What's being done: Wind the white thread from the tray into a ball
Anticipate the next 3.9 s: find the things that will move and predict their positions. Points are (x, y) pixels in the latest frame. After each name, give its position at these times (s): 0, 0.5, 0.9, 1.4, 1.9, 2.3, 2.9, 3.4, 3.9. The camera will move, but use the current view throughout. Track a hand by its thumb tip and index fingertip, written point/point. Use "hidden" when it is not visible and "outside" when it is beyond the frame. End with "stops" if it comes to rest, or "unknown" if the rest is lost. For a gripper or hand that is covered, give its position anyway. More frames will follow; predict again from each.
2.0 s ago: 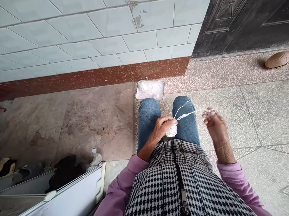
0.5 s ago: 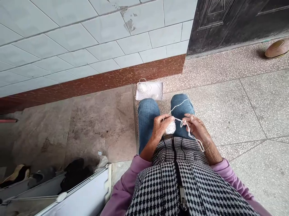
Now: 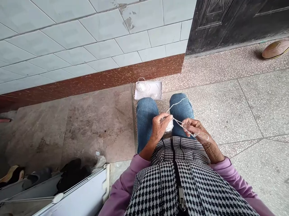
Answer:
white ball of thread: (169, 125) (170, 129) (171, 129) (167, 128) (175, 131) (174, 133) (178, 134) (175, 135) (176, 136)
left hand: (174, 115)/(171, 120) (175, 120)/(174, 114) (175, 119)/(174, 122) (169, 113)/(170, 121) (180, 118)/(179, 127) (179, 120)/(179, 128) (181, 119)/(181, 128) (179, 120)/(180, 130) (179, 121)/(180, 131)
right hand: (183, 125)/(183, 126) (184, 121)/(186, 122) (181, 122)/(181, 119) (182, 117)/(183, 117) (205, 109)/(204, 108) (215, 106)/(217, 108) (181, 120)/(179, 120) (186, 114)/(186, 120) (181, 120)/(180, 124)

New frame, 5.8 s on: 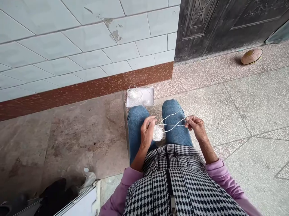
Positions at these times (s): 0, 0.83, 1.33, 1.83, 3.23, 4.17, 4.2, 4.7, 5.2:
white ball of thread: (158, 133) (168, 141) (162, 135) (157, 137) (116, 139) (114, 132) (114, 132) (135, 129) (98, 139)
left hand: (155, 120)/(157, 119) (175, 128)/(175, 129) (165, 122)/(163, 126) (155, 121)/(160, 122) (108, 123)/(113, 130) (103, 121)/(110, 125) (105, 120)/(111, 124) (129, 115)/(134, 121) (88, 126)/(93, 131)
right hand: (185, 118)/(186, 123) (172, 126)/(173, 128) (181, 123)/(182, 126) (197, 117)/(196, 118) (179, 115)/(179, 116) unknown

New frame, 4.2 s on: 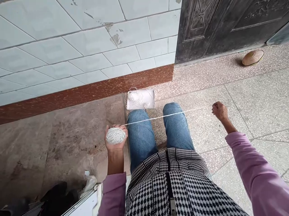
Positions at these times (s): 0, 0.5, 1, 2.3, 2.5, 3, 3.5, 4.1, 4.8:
white ball of thread: (116, 136) (137, 133) (99, 143) (147, 120) (154, 122) (155, 120) (156, 122) (158, 124) (162, 130)
left hand: (106, 124)/(113, 128) (130, 119)/(135, 125) (89, 131)/(94, 136) (139, 107)/(149, 111) (147, 118)/(156, 114) (152, 118)/(155, 116) (164, 126)/(163, 123) (154, 124)/(158, 119) (158, 126)/(164, 123)
right hand: (213, 108)/(211, 109) (157, 120)/(150, 115) (183, 121)/(182, 123) (147, 128)/(143, 115) (156, 123)/(154, 115) (161, 129)/(162, 133) (166, 129)/(168, 132) (161, 126)/(166, 132) (162, 120)/(168, 123)

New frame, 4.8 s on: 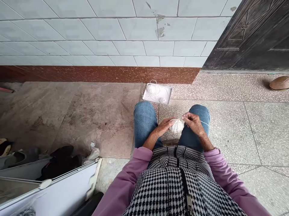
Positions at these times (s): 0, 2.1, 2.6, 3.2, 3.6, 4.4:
white ball of thread: (177, 126) (110, 107) (108, 106) (105, 110) (163, 123) (189, 142)
left hand: (175, 121)/(178, 120) (103, 103)/(113, 100) (102, 101)/(112, 101) (96, 105)/(110, 104) (163, 122)/(164, 117) (193, 143)/(193, 135)

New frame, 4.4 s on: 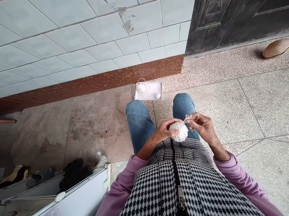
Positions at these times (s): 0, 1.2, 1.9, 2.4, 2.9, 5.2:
white ball of thread: (179, 131) (171, 128) (167, 126) (156, 122) (112, 107) hidden
left hand: (180, 132)/(183, 124) (177, 132)/(175, 122) (174, 131)/(171, 121) (149, 117)/(159, 113) (99, 102)/(113, 101) unknown
right hand: (186, 121)/(187, 122) (190, 124)/(186, 118) (184, 128)/(185, 131) (209, 114)/(209, 116) (225, 121)/(226, 125) (196, 104)/(196, 105)

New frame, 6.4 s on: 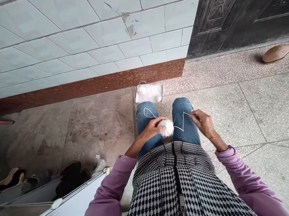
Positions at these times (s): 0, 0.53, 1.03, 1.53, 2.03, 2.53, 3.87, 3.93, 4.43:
white ball of thread: (166, 128) (139, 109) (160, 112) (167, 123) (173, 135) (165, 121) (169, 122) (169, 121) (132, 108)
left hand: (158, 119)/(162, 115) (126, 103)/(135, 102) (154, 110)/(159, 107) (171, 125)/(168, 117) (169, 135)/(176, 129) (163, 123)/(166, 117) (168, 124)/(172, 114) (169, 123)/(172, 112) (125, 107)/(130, 104)
right hand: (191, 115)/(189, 115) (237, 116)/(236, 124) (165, 118)/(162, 118) (172, 132)/(176, 138) (171, 123)/(175, 126) (169, 123)/(174, 128) (174, 119)/(178, 126) (174, 119)/(177, 126) (189, 123)/(190, 124)

